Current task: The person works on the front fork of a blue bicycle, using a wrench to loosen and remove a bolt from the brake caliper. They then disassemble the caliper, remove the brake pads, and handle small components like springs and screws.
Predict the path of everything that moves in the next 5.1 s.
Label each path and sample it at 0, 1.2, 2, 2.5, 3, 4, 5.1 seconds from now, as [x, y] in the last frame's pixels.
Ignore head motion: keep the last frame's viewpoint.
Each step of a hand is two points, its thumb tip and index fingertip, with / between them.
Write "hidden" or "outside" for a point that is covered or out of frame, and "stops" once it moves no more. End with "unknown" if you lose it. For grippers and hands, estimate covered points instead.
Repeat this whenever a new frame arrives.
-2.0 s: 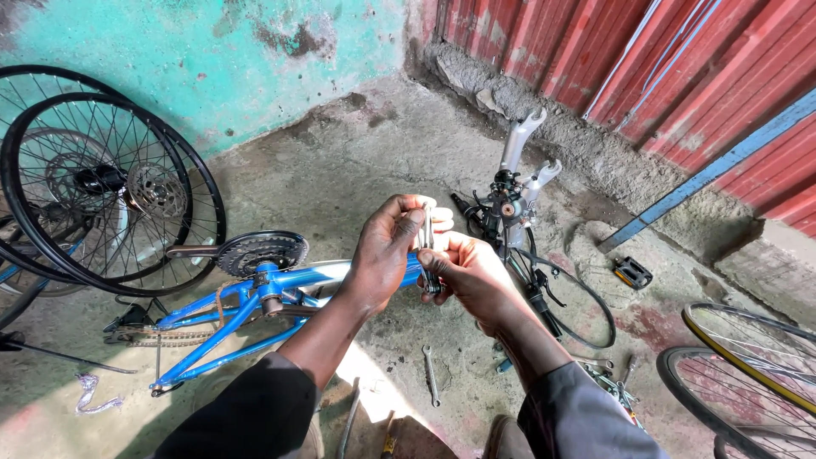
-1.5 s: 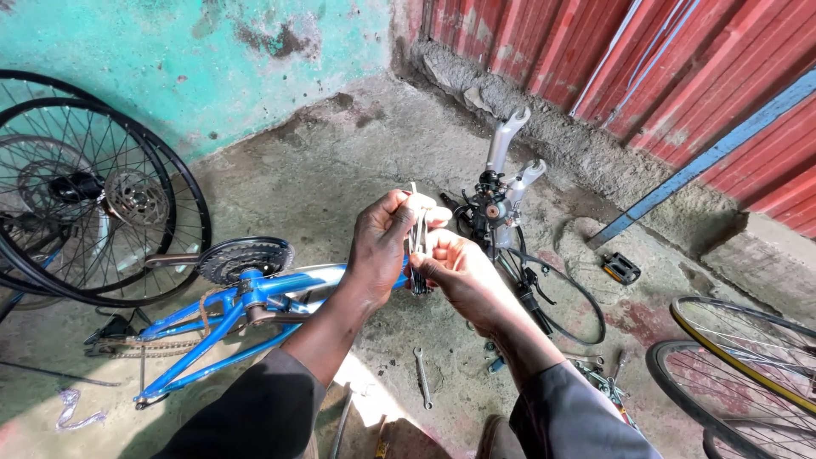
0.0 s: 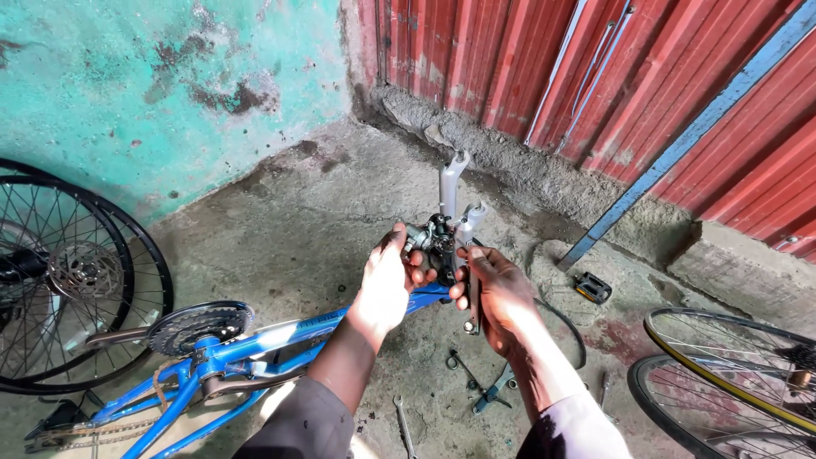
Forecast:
folding hex key multi-tool: [474, 301] [456, 272] [448, 267] [445, 269] [436, 266] [457, 265] [459, 270]
left hand: [399, 224]/[412, 236] [404, 242]/[407, 238] [435, 273]/[440, 259] [431, 272]/[440, 267] [426, 271]/[435, 269] [407, 257]/[414, 263] [414, 290]/[425, 296]
right hand: [477, 250]/[465, 254] [490, 223]/[447, 209] [470, 227]/[445, 213] [461, 230]/[438, 216] [446, 233]/[425, 218] [538, 235]/[490, 254] [527, 228]/[484, 217]

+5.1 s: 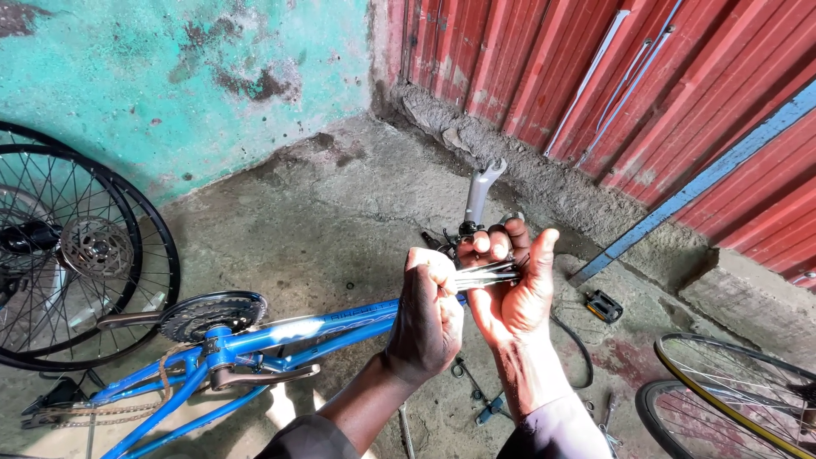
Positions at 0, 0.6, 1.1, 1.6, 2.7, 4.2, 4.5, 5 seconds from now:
folding hex key multi-tool: [486, 274] [423, 258] [407, 258] [398, 255] [381, 252] [396, 286] [403, 288] [417, 285]
left hand: [439, 291]/[451, 298] [386, 241]/[392, 238] [389, 234]/[406, 218] [394, 245]/[402, 212] [379, 234]/[392, 200] [373, 251]/[381, 247] [381, 251]/[386, 249] [400, 269]/[421, 267]
right hand: [557, 237]/[514, 222] [410, 268]/[426, 243] [392, 274]/[394, 253] [401, 268]/[417, 237] [387, 275]/[398, 265] [408, 280]/[407, 278] [413, 270]/[410, 276] [428, 260]/[420, 275]

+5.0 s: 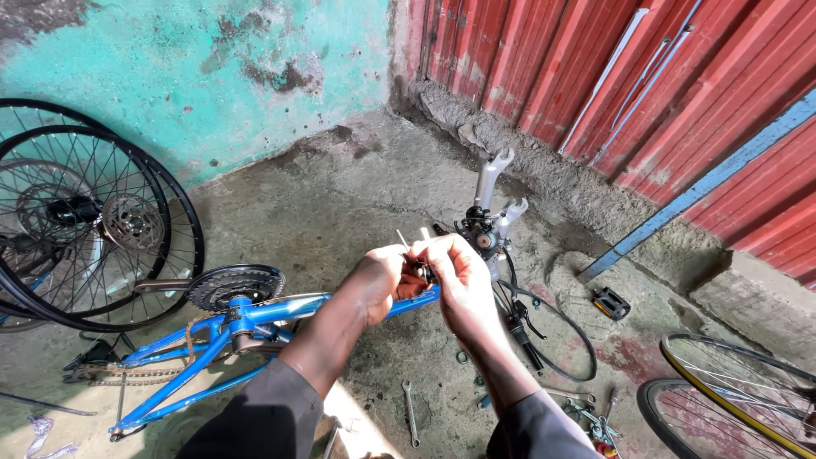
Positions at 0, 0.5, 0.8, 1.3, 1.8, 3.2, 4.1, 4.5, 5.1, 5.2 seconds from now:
folding hex key multi-tool: [421, 268] [498, 276] [509, 288] [501, 304] [474, 289] [466, 285] [459, 287] [461, 290] [480, 256] [482, 258]
metal disc brake caliper: [485, 240] [485, 240] [485, 240] [467, 227] [441, 231] [447, 227] [445, 229] [449, 230] stops
left hand: [406, 254]/[426, 253] [484, 280]/[472, 292] [473, 251]/[467, 255] [460, 219]/[474, 241] [428, 215]/[437, 225] [459, 236]/[465, 222] [454, 236]/[460, 222] [456, 248]/[458, 221] [459, 252]/[456, 232] [458, 249]/[457, 230]
right hand: [431, 243]/[423, 257] [535, 256]/[508, 264] [558, 263]/[527, 261] [509, 250]/[491, 264] [478, 243]/[467, 259] [476, 238]/[468, 254] [476, 241]/[474, 247] [472, 243]/[471, 251] [469, 240]/[464, 261] [473, 241]/[476, 259]

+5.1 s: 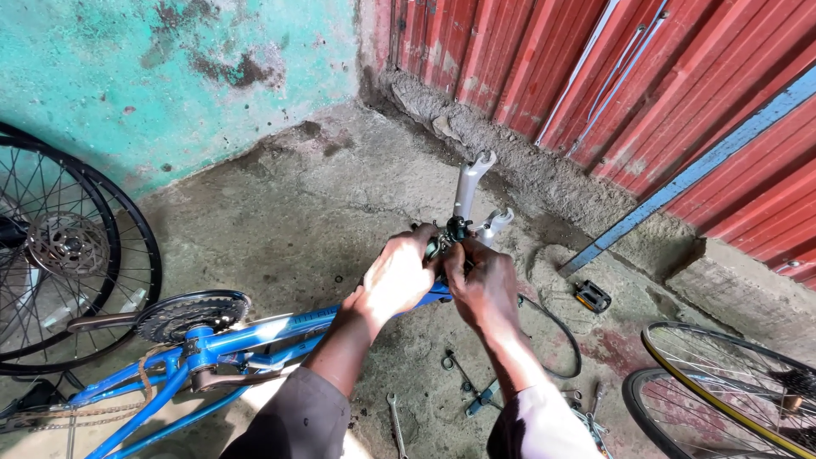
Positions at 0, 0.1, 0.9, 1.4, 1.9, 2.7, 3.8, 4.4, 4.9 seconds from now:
folding hex key multi-tool: [467, 265] [470, 267] [470, 271] [486, 297] [471, 300] [472, 268] [469, 267] [479, 270] [474, 302]
left hand: [444, 260]/[440, 238] [443, 258]/[441, 237] [444, 251]/[446, 225] [438, 247]/[440, 220] [436, 248]/[441, 221] stops
right hand: [455, 248]/[450, 271] [459, 249]/[463, 269] [458, 256]/[454, 249] [468, 260]/[457, 244] [467, 249]/[450, 257] [449, 274]/[458, 256] [449, 268]/[449, 256] [459, 276]/[466, 256] [473, 258]/[449, 269]

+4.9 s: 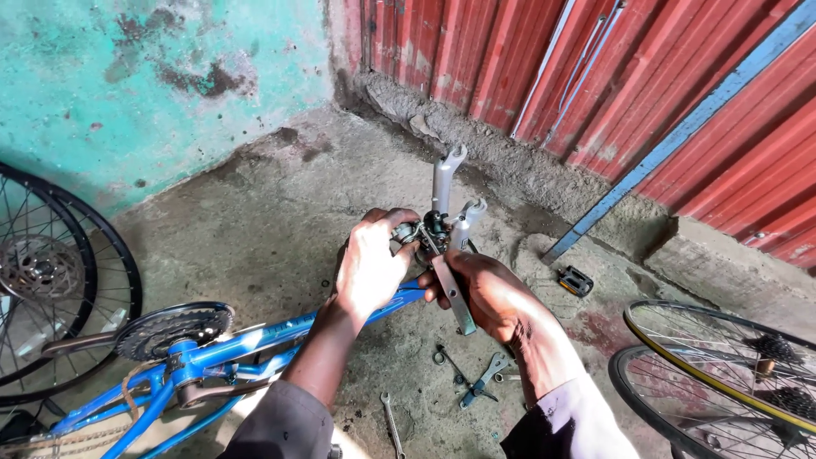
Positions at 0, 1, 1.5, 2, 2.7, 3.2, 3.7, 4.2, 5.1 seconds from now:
folding hex key multi-tool: [453, 293] [470, 255] [465, 296] [418, 320] [400, 355] [385, 361] [377, 364] [369, 365] [369, 367]
metal disc brake caliper: [407, 233] [407, 238] [352, 214] [344, 263] [319, 311] [360, 292] [348, 284] [340, 292] [357, 284]
left hand: [413, 246]/[419, 220] [417, 249]/[420, 224] [361, 210]/[356, 192] [342, 264]/[332, 256] [294, 282]/[326, 272] [351, 303]/[361, 269] [337, 285]/[361, 275] [312, 277]/[339, 267] [356, 305]/[365, 266]
right hand: [448, 250]/[426, 262] [441, 248]/[445, 245] [440, 242]/[436, 249] [409, 260]/[400, 267] [375, 291]/[384, 314] [378, 282]/[366, 306] [358, 283]/[347, 308] [336, 302]/[348, 320] [396, 270]/[354, 313]

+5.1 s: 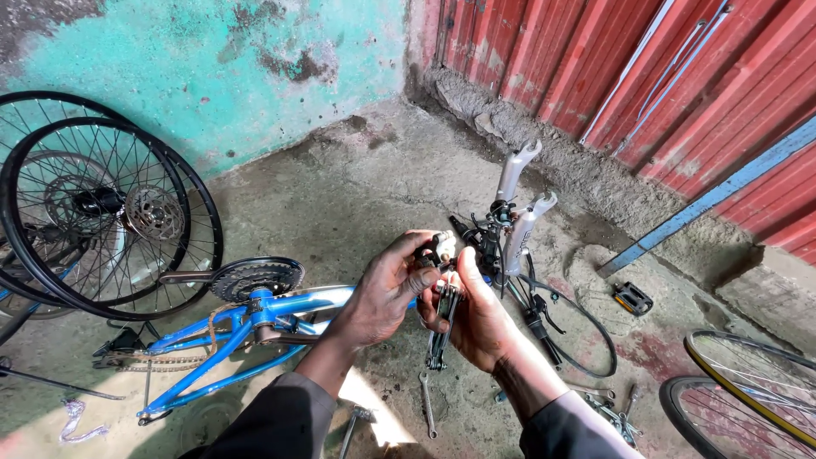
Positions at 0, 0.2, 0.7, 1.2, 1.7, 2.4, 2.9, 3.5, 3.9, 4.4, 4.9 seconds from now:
folding hex key multi-tool: [441, 326] [444, 327] [446, 334] [449, 334] [454, 334] [453, 325] [469, 320] [477, 335] [471, 304] hidden hidden
metal disc brake caliper: [437, 252] [436, 256] [425, 266] [424, 267] [426, 273] [426, 252] [423, 263] [424, 282] [437, 277] [432, 285] [438, 285]
left hand: [437, 269]/[444, 238] [433, 275]/[444, 238] [426, 291]/[433, 239] [431, 299]/[438, 254] [436, 300]/[442, 252] [439, 286]/[434, 240] [430, 274]/[431, 267] [434, 307]/[413, 277] [437, 303]/[420, 292] [451, 298]/[437, 299] [452, 304]/[439, 302]
right hand: [474, 244]/[430, 278] [461, 250]/[424, 275] [444, 274]/[432, 292] [447, 267]/[432, 292] [449, 275]/[427, 279] [460, 260]/[445, 277] [462, 247]/[446, 266] [445, 269]/[453, 294] [458, 255]/[467, 288] [438, 264]/[463, 291] [446, 262]/[466, 286]

